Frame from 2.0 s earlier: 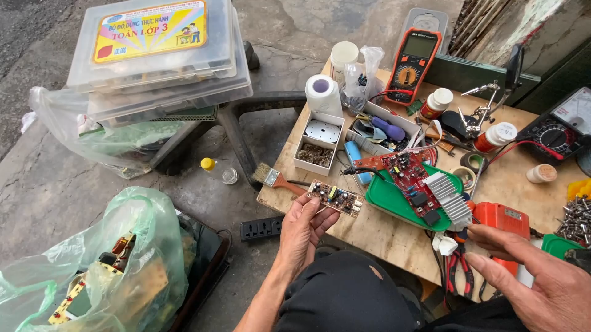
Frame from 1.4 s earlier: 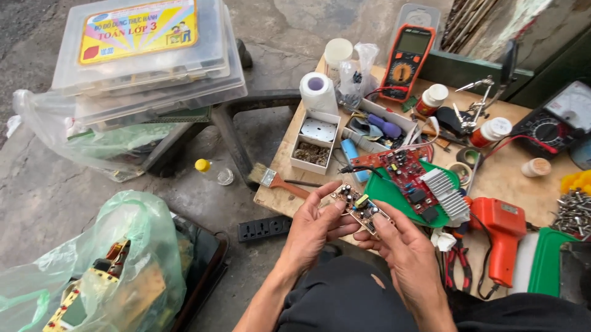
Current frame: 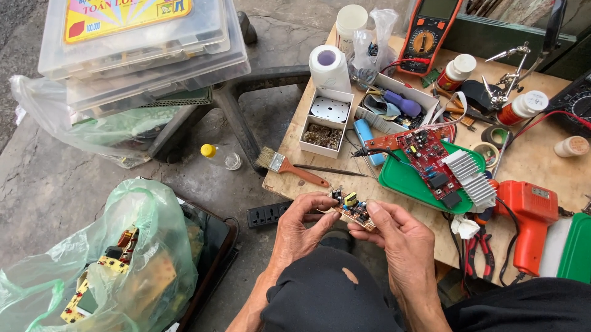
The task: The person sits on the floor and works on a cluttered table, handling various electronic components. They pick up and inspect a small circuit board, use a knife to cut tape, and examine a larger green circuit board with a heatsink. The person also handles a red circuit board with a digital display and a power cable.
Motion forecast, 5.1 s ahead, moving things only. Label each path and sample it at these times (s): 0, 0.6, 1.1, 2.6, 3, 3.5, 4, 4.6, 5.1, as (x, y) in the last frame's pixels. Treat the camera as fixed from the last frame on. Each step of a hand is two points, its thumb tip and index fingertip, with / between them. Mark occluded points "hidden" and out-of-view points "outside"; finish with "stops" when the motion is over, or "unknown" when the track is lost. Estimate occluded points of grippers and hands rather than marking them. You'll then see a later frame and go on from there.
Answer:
left hand: (336, 215)/(336, 203) (340, 222)/(341, 206) (334, 217)/(332, 202) (333, 208)/(333, 201) (334, 209)/(334, 193) (332, 209)/(324, 181) (329, 209)/(327, 185) (331, 214)/(328, 198) (331, 212)/(332, 205)

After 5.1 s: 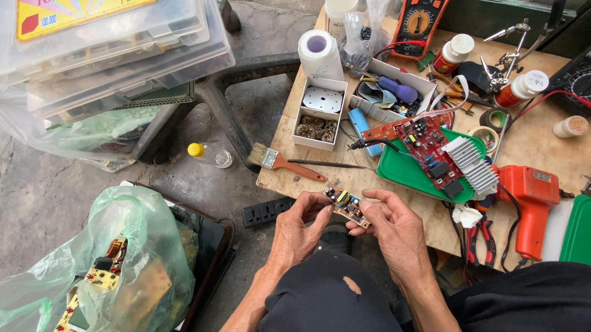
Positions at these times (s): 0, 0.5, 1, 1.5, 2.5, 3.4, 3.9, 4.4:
small brown circuit board with yellow transformer: (348, 205) (348, 207) (341, 204) (314, 207) (284, 109) (332, 116) (328, 40) (319, 42)
left hand: (330, 211)/(331, 203) (332, 208)/(333, 211) (328, 210)/(325, 206) (266, 183)/(286, 184) (249, 93)/(265, 94) (298, 85)/(308, 100) (300, 15)/(307, 32) (292, 20)/(295, 30)
right hand: (363, 203)/(361, 194) (361, 199)/(359, 194) (352, 191)/(351, 190) (360, 217)/(350, 212) outside/(466, 310) (430, 261)/(428, 250) (445, 290)/(446, 286) unknown

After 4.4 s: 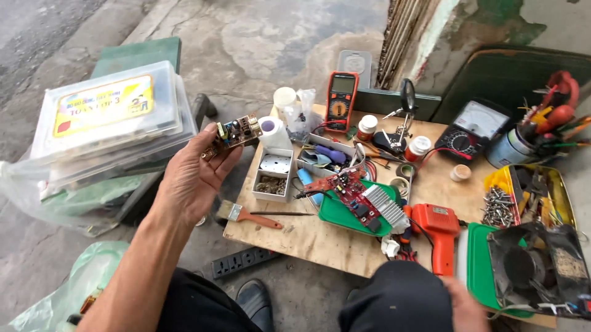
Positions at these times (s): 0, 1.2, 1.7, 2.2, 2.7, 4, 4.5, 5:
small brown circuit board with yellow transformer: (231, 136) (215, 142) (226, 147) (226, 148) (239, 154) (259, 152) (260, 150) (264, 146)
light blue cylinder: (310, 186) (308, 185) (300, 178) (316, 131) (436, 178) (444, 209) stops
cream magnifying glass with blue handle: (400, 191) (400, 191) (400, 191) (400, 191) (400, 191) (400, 192) (411, 196) (418, 167)
left hand: (212, 127)/(218, 130) (192, 137)/(204, 131) (204, 142)/(218, 137) (203, 141)/(217, 138) (219, 144)/(232, 142) (242, 141)/(253, 142) (243, 140)/(255, 139) (250, 136)/(256, 143)

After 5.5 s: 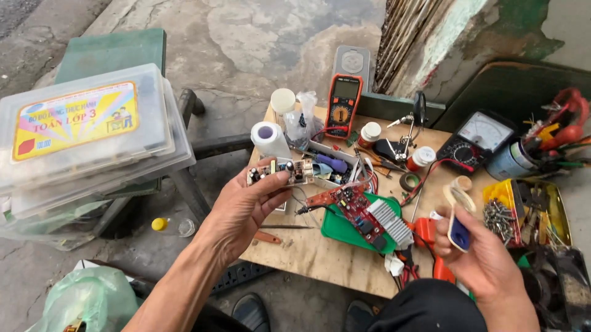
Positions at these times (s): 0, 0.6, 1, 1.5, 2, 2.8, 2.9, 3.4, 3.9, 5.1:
small brown circuit board with yellow transformer: (280, 172) (288, 276) (291, 297) (289, 295) (293, 292) (286, 277) (286, 275) (295, 280) stops
cream magnifying glass with blue handle: (459, 211) (345, 244) (331, 270) (330, 268) (329, 266) (350, 266) (356, 266) (348, 275) (345, 277) (318, 307)
left hand: (283, 176)/(276, 160) (292, 284)/(275, 252) (294, 300)/(277, 278) (296, 298)/(277, 277) (263, 288)/(277, 275) (261, 277)/(273, 267) (262, 275)/(274, 265) (267, 281)/(282, 266) (270, 280)/(283, 264) (276, 282)/(283, 264)
right hand: (463, 207)/(450, 206) (332, 253)/(319, 262) (317, 277)/(314, 287) (316, 275)/(311, 284) (315, 274)/(310, 280) (349, 266)/(340, 276) (355, 270)/(346, 271) (353, 280)/(342, 279) (349, 281)/(336, 285) (326, 311)/(314, 305)

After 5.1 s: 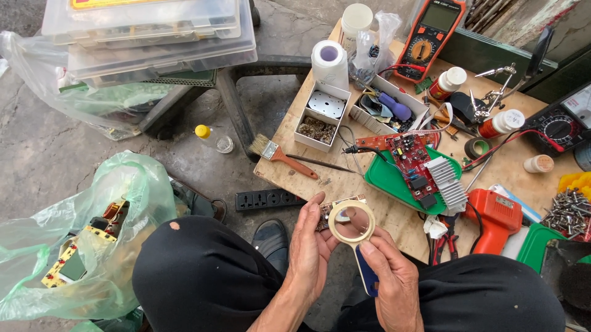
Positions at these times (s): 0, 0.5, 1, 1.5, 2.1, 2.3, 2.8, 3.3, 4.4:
small brown circuit board with yellow transformer: (338, 211) (339, 209) (342, 214) (330, 192) (333, 187) stops
cream magnifying glass with blue handle: (356, 240) (358, 242) (358, 241) outside (531, 241) (526, 189) (518, 187) stops
red circuit board with heatsink: (424, 172) (424, 172) (424, 172) (424, 172) (424, 172) (424, 172) (421, 171) (437, 177) (434, 183)
narrow red digital display board: (388, 142) (388, 142) (388, 142) (388, 142) (388, 142) (388, 142) (403, 138) (400, 138) (361, 166)
left hand: (315, 206)/(324, 193) (318, 207)/(326, 192) (322, 210)/(330, 196) (324, 185)/(317, 179) (461, 190)/(467, 183) (428, 189)/(413, 175) (412, 146)/(408, 121) (390, 153)/(379, 146) (352, 154)/(342, 152)
right hand: (365, 244)/(351, 237) (366, 248)/(354, 244) (367, 246)/(356, 244) outside/(574, 271) (521, 245)/(501, 242) (526, 195)/(514, 194) (439, 178)/(457, 164) (457, 195)/(477, 179) (366, 114)/(378, 101)

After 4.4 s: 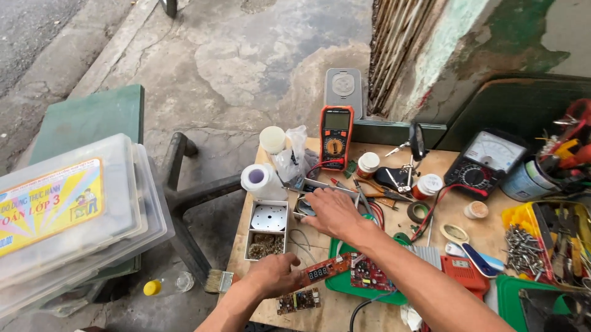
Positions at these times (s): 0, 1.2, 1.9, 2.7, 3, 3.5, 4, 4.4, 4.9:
red circuit board with heatsink: (388, 271) (388, 271) (388, 271) (382, 273) (393, 274) (394, 284) stops
narrow red digital display board: (318, 273) (315, 276) (315, 276) (322, 272) (328, 271) (332, 317) outside outside outside
left hand: (303, 269)/(296, 264) (269, 252)/(260, 255) (262, 249)/(257, 250) (312, 282)/(309, 259) (320, 290)/(315, 272) outside/(330, 322) outside outside outside
right hand: (305, 221)/(312, 205) (320, 228)/(314, 223) (323, 216)/(318, 219) (395, 281)/(396, 252) (400, 300)/(398, 265) (443, 317)/(429, 295) outside/(358, 321) outside/(357, 321) (357, 330)/(355, 315)

